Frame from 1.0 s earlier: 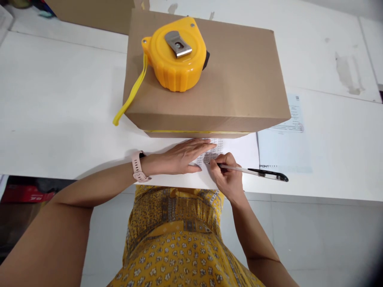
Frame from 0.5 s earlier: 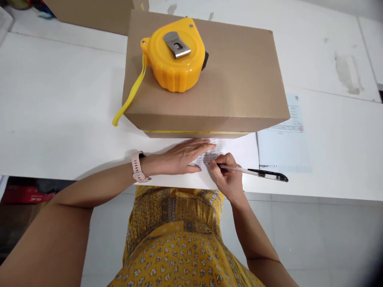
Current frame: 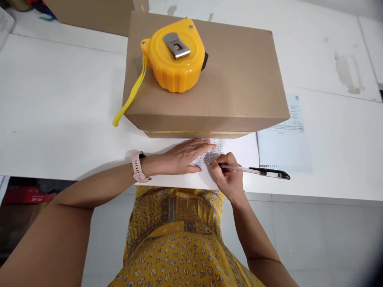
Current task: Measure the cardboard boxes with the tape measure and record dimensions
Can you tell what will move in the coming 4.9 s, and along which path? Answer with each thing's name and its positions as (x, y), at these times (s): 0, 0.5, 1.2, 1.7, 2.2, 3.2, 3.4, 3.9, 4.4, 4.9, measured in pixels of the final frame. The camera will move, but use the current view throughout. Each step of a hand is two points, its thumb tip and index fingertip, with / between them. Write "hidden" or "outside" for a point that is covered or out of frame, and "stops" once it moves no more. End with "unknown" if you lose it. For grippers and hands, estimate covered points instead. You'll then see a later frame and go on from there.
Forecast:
yellow tape measure: (177, 56) (177, 56) (177, 56) (177, 56) (177, 56) (170, 45) (200, 105) (152, 71) (56, 44) (88, 52)
black and clear pen: (253, 171) (251, 171) (253, 169) (256, 169) (256, 169) (234, 141) stops
left hand: (199, 168)/(216, 149) (199, 168)/(215, 148) (199, 168)/(216, 149) (199, 168)/(216, 149) (199, 168)/(216, 148) (207, 82)/(186, 18) unknown
right hand: (212, 161)/(219, 168) (212, 160)/(219, 166) (212, 160)/(219, 167) (214, 160)/(221, 167) (217, 159)/(223, 167) (285, 143)/(281, 131) (347, 145)/(296, 127) unknown

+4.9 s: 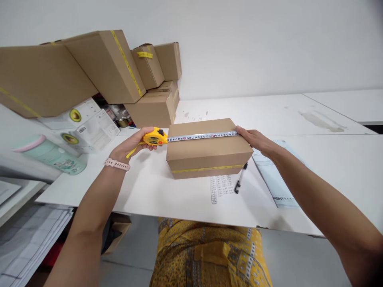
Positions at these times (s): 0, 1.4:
yellow tape measure: (156, 138) (233, 208)
left hand: (157, 128)/(162, 137) (242, 202)/(239, 188)
right hand: (234, 126)/(234, 141) (203, 110)/(212, 117)

